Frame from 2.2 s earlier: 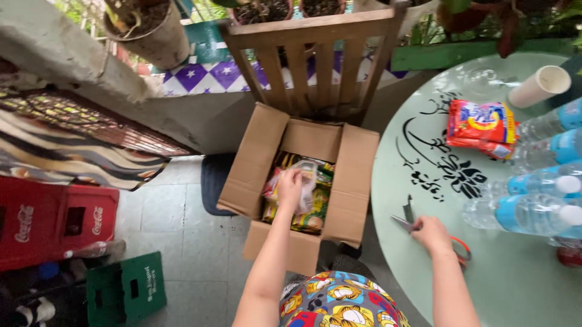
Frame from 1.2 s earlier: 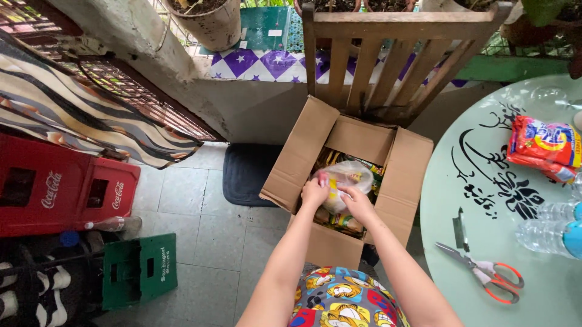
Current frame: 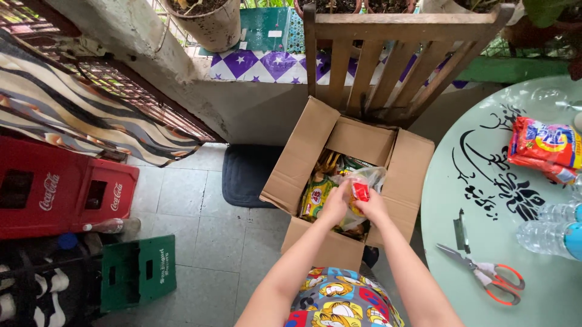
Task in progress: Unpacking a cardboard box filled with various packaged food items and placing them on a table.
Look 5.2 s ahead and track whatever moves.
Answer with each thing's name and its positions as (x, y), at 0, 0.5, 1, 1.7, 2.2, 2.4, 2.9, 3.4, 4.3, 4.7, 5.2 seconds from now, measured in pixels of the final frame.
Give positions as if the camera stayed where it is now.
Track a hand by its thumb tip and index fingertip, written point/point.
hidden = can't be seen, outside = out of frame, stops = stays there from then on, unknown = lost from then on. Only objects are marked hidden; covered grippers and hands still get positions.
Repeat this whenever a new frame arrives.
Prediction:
clear plastic bag: (362, 189) (341, 180) (346, 188) (339, 187) (339, 187) (339, 187) (339, 187) (339, 187) (376, 188) (498, 187) (517, 183)
red Surf detergent pack: (360, 193) (379, 192) (409, 191) (444, 184) (470, 164) (502, 152) (578, 144) (567, 149) stops
left hand: (343, 199)/(348, 180) (322, 179)/(328, 171) (327, 170)/(322, 154) (431, 194)/(417, 174) (453, 170)/(437, 165) (489, 160)/(466, 155) (552, 154)/(527, 152) (465, 157)/(468, 137) (373, 187)/(374, 181) (371, 185)/(370, 181) (342, 180)/(343, 189)
right hand: (354, 202)/(361, 195) (391, 203)/(390, 187) (429, 197)/(418, 188) (451, 188)/(454, 181) (503, 187)/(496, 178) (522, 192)/(532, 182) (576, 177)/(575, 176) (493, 183)/(478, 181) (377, 198)/(373, 190) (484, 191)/(489, 193) (435, 183)/(457, 170)

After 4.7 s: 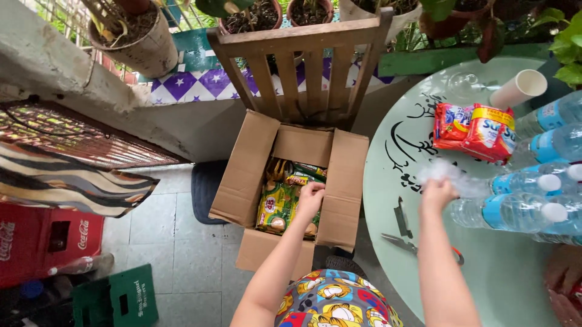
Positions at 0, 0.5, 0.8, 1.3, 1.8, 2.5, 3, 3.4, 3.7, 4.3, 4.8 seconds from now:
orange-handled scissors: (415, 249) (415, 249) (415, 249) (415, 249) (415, 249) (415, 249) (477, 295) (490, 301) stops
green Pancit Canton noodle pack: (307, 174) (307, 174) (307, 174) (312, 181) (315, 183) (303, 180) (292, 177) (316, 186) (332, 188) (374, 192) (387, 190)
left hand: (325, 191)/(324, 186) (299, 189)/(302, 198) (307, 186)/(306, 172) (314, 186)/(318, 170) (316, 184)/(317, 175) (293, 193)/(295, 175) (279, 182)/(277, 173) (292, 188)/(300, 180) (307, 187)/(311, 179) (336, 170)/(341, 169) (365, 163)/(366, 159)
right hand: (431, 181)/(437, 182) (381, 181)/(397, 166) (325, 198)/(335, 178) (330, 216)/(342, 194) (330, 218)/(340, 194) (381, 211)/(390, 197) (458, 260)/(460, 251) (391, 198)/(391, 190) (359, 197)/(359, 184) (398, 232)/(396, 218) (402, 226)/(414, 222)

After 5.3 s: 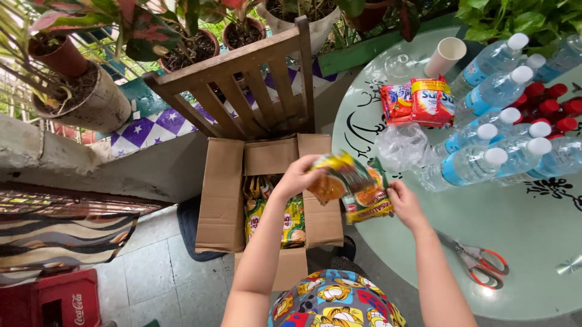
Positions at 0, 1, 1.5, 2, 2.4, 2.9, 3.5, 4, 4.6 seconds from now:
green Pancit Canton noodle pack: (353, 187) (371, 190) (369, 199) (370, 211) (393, 170) (395, 142) (396, 147) stops
left hand: (324, 171)/(325, 160) (361, 194)/(364, 181) (363, 200)/(369, 187) (375, 194)/(374, 184) (375, 158)/(359, 127) (386, 144)/(362, 132) (330, 162)/(331, 158) (263, 219)/(248, 212) (268, 228)/(248, 221)
right hand: (390, 189)/(389, 187) (384, 186)/(384, 178) (396, 196)/(395, 183) (413, 179)/(389, 177) (411, 160)/(419, 136) (386, 155)/(411, 131) (380, 162)/(402, 138) (298, 237)/(299, 201) (302, 241)/(302, 200)

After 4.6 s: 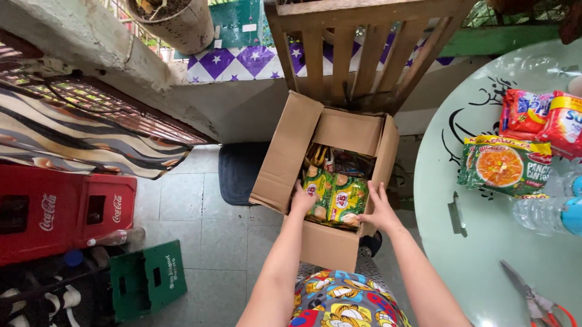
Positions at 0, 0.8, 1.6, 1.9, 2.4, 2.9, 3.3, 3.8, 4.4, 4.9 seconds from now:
green-yellow Blend 45 coffee pack: (334, 197) (354, 187) (441, 203) (439, 208) (476, 215) (476, 228) (488, 227) stops
left hand: (319, 194)/(300, 180) (345, 182)/(357, 167) (415, 195)/(408, 181) (414, 200)/(398, 182) (440, 202)/(429, 181) (449, 217)/(435, 199) (465, 215)/(445, 197) (419, 189)/(416, 184) (314, 201)/(308, 182) (336, 212)/(337, 195)
right hand: (357, 219)/(370, 179) (367, 198)/(369, 175) (476, 196)/(477, 192) (507, 212)/(532, 219) (511, 208)/(547, 219) (512, 196)/(578, 221) (521, 199)/outside (497, 198)/(537, 210) (368, 212)/(371, 189) (362, 213)/(367, 188)

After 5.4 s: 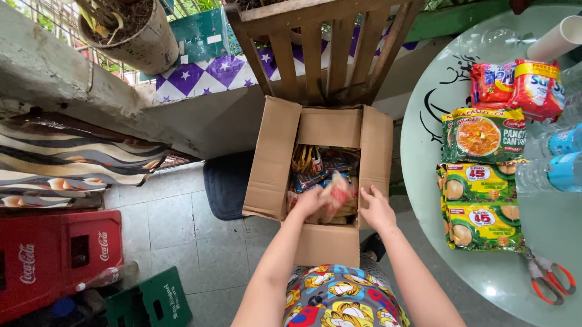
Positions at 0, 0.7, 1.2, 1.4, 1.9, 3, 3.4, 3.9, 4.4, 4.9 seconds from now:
brown sugar bag: (335, 195) (361, 195) (371, 200) (369, 200) (388, 192) (512, 197) (524, 194) (506, 196) (519, 190) (513, 192)
brown sugar bag: (296, 203) (313, 209) (314, 210) (317, 211) (343, 188) (494, 189) (490, 186) (494, 195) (488, 189) (481, 192)
left hand: (329, 202)/(323, 194) (311, 193)/(312, 185) (306, 209)/(304, 201) (311, 210)/(309, 205) (334, 183)/(344, 185) (470, 178)/(469, 186) (472, 182)/(459, 189) (476, 191)/(466, 189) (463, 194)/(457, 190) (383, 175)/(384, 173)
right hand: (359, 211)/(362, 187) (368, 187)/(369, 180) (383, 193)/(379, 189) (383, 190)/(377, 188) (407, 185)/(396, 178) (512, 206)/(504, 200) (523, 208)/(520, 200) (511, 203)/(513, 196) (476, 194)/(505, 171) (413, 189)/(419, 176)

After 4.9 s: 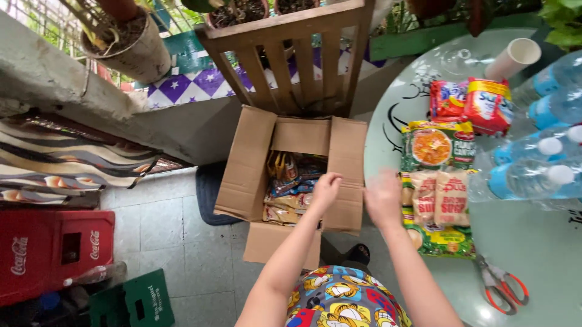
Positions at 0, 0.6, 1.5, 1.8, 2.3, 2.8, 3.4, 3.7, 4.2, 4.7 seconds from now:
small red-and-white sachet: hidden hidden (306, 141) (302, 134) (302, 139) (360, 171) (473, 212) (481, 211) (481, 204) (492, 205)
open cardboard box: (293, 184) (293, 184) (289, 174) (287, 171) (291, 177) stops
left hand: (339, 178)/(341, 176) (290, 155)/(291, 152) (301, 131)/(291, 113) (307, 142)/(295, 128) (296, 137)/(297, 139) (352, 190)/(352, 176) (459, 211)/(461, 203) (473, 207)/(476, 203) (472, 204)/(475, 196) (375, 183)/(375, 180)
right hand: (364, 190)/(371, 179) (324, 187)/(326, 168) (324, 179)/(329, 154) (326, 178)/(332, 156) (336, 158)/(330, 158) (364, 174)/(365, 164) (470, 218)/(476, 209) (485, 217)/(487, 208) (477, 209)/(500, 206) (471, 207)/(504, 220)

